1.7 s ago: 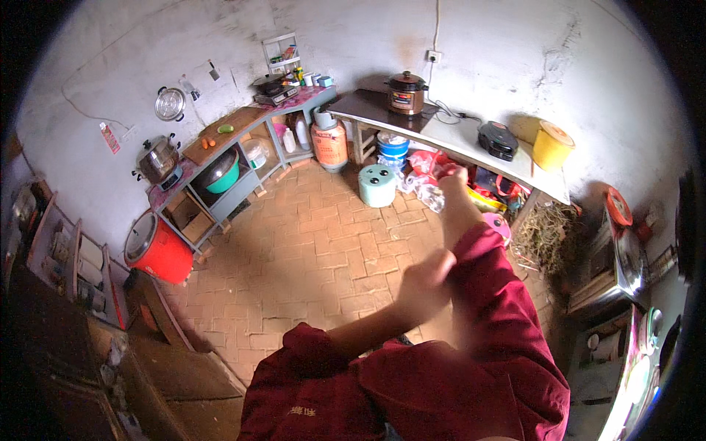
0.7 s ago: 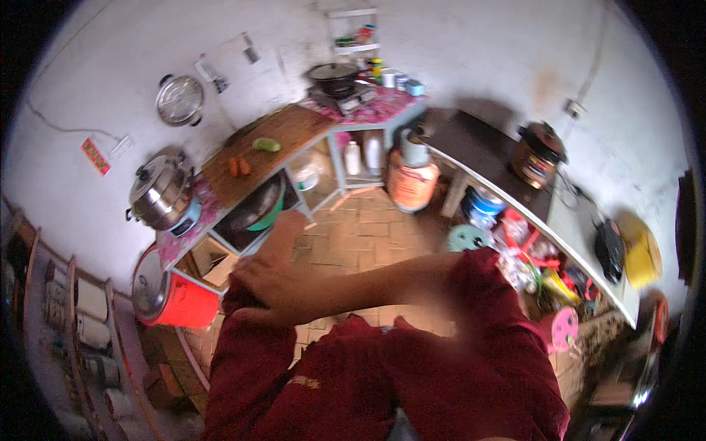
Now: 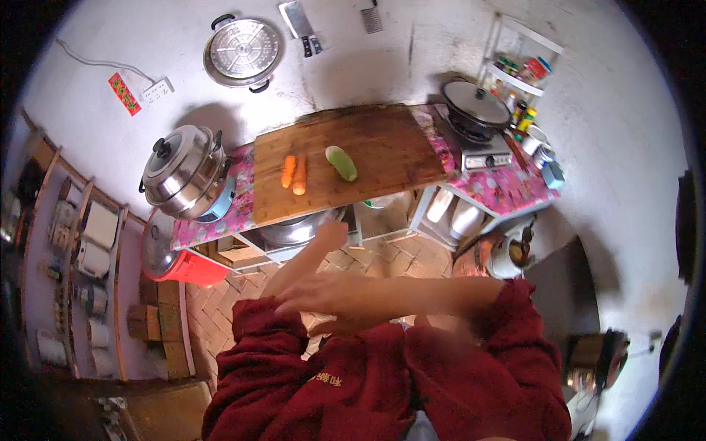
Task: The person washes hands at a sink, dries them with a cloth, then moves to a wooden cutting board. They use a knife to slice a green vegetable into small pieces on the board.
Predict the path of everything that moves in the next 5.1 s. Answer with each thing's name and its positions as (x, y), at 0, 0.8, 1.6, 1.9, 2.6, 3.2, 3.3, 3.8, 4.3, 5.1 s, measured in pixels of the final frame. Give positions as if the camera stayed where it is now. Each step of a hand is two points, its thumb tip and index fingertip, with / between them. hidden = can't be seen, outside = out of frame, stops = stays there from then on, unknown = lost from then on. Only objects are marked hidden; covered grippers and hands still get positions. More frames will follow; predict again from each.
steel cleaver with dark handle: (302, 26) (302, 26) (302, 26) (302, 26) (297, 28) (304, 31) (302, 30) (356, 103) (391, 124) (372, 125)
green and white radish: (341, 163) (341, 163) (340, 167) (343, 169) (343, 169) (343, 169) (343, 169) (342, 168) (371, 168) (366, 171)
left hand: (343, 237)/(341, 236) (304, 185)/(283, 182) (297, 188)/(283, 184) (309, 189)/(294, 187) (310, 205)/(294, 206) (316, 192)/(299, 190) (311, 194)/(295, 191) (347, 169)/(326, 170) (372, 180)/(361, 166) (364, 191)/(351, 180)
right hand: (309, 332)/(280, 310) (366, 180)/(367, 180) (339, 174)/(350, 153) (333, 106)/(338, 95) (315, 49)/(325, 43) (320, 40)/(323, 38) (324, 46)/(326, 42) (390, 140)/(395, 140) (414, 162)/(417, 161) (400, 164)/(399, 161)

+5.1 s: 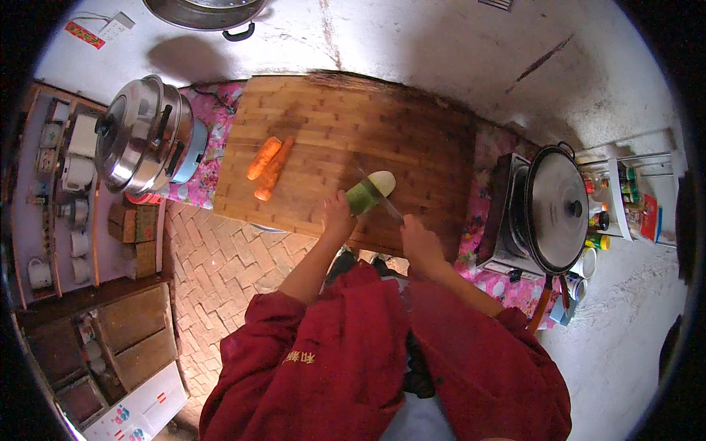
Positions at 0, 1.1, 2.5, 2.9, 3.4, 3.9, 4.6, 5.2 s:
steel cleaver with dark handle: (382, 198) (363, 195) (421, 213) (423, 194) (396, 195) (409, 195) (388, 202) (375, 196)
green and white radish: (367, 193) (373, 194) (375, 189) (381, 182) (375, 195) stops
left hand: (353, 216)/(344, 196) (355, 222)/(346, 199) (368, 145)/(353, 121) (385, 199)/(373, 173) (370, 213)/(366, 192) (376, 207)/(373, 184) (368, 206)/(373, 196) (366, 205)/(370, 195)
right hand: (406, 232)/(408, 225) (380, 221)/(384, 217) (424, 247)/(430, 248) (429, 222)/(435, 224) (416, 232)/(417, 225) (425, 233)/(428, 225) (414, 240)/(416, 232) (395, 222)/(395, 214)

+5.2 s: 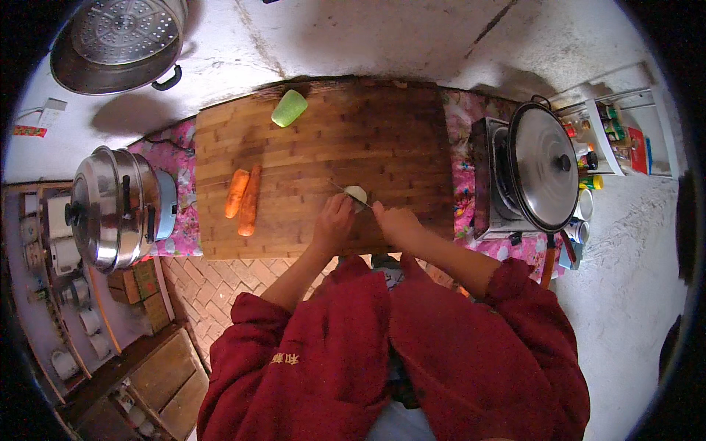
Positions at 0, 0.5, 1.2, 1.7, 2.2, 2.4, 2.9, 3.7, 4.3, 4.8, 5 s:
steel cleaver with dark handle: (356, 200) (357, 195) (353, 172) (349, 196) (359, 205) (352, 203) (347, 200) (343, 208) (342, 209) (342, 210) (336, 206)
green and white radish: (354, 198) (356, 197) (337, 211) stops
white radish chunk: hidden hidden (366, 173) (366, 173) (372, 174) (348, 136) (312, 129) stops
left hand: (350, 213)/(352, 203) (356, 211)/(344, 190) (332, 205)/(313, 210) (340, 224)/(344, 213) (363, 175)/(374, 161) (340, 145)/(343, 131) (330, 197)/(325, 187) (336, 226)/(339, 216) stops
right hand: (383, 222)/(382, 213) (382, 212)/(378, 200) (384, 187)/(383, 181) (381, 214)/(373, 203) (382, 219)/(373, 207) (384, 220)/(377, 205) (379, 218)/(372, 204) (379, 224)/(374, 215) (378, 223)/(373, 215) (380, 225)/(374, 216) (374, 223)/(367, 214)

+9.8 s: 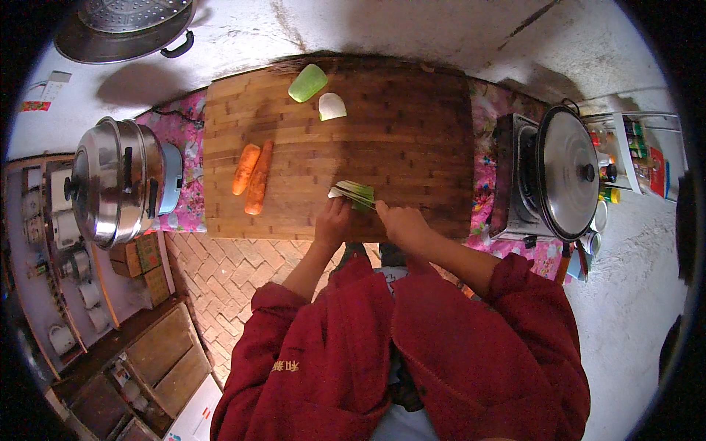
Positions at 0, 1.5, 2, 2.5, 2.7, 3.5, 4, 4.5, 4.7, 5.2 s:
left hand: (349, 213)/(350, 199) (347, 211)/(351, 197) (336, 214)/(343, 201) (336, 216)/(340, 207) (338, 215)/(342, 207) (337, 215)/(340, 207) (335, 215)/(340, 208) (337, 214)/(341, 206) (333, 212)/(336, 205) (332, 210)/(334, 205)
right hand: (389, 221)/(385, 210) (387, 213)/(381, 198) (380, 219)/(375, 207) (380, 221)/(377, 210) (382, 227)/(377, 212) (377, 223)/(374, 211) (376, 228)/(372, 211) (376, 230)/(374, 215) (375, 226)/(373, 213) (376, 235)/(375, 217)

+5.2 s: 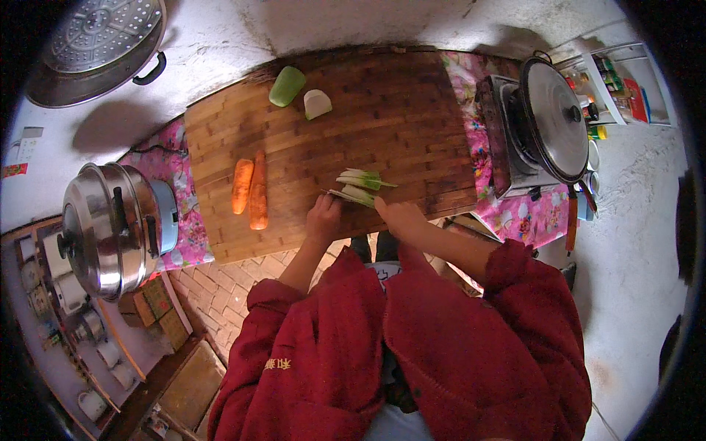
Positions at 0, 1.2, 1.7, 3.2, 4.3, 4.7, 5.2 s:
steel cleaver with dark handle: (353, 200) (352, 200) (348, 188) (344, 198) (407, 169) (403, 168) (377, 170)
left hand: (338, 207)/(339, 202) (337, 207)/(338, 202) (336, 204)/(337, 200) (336, 209)/(333, 201) (351, 193)/(370, 167) (363, 195)/(349, 168) (366, 201)/(342, 174)
right hand: (389, 221)/(383, 204) (390, 219)/(380, 199) (377, 208)/(377, 197) (385, 216)/(373, 195) (421, 195)/(427, 186) (416, 194)/(421, 186) (403, 190)/(407, 186)

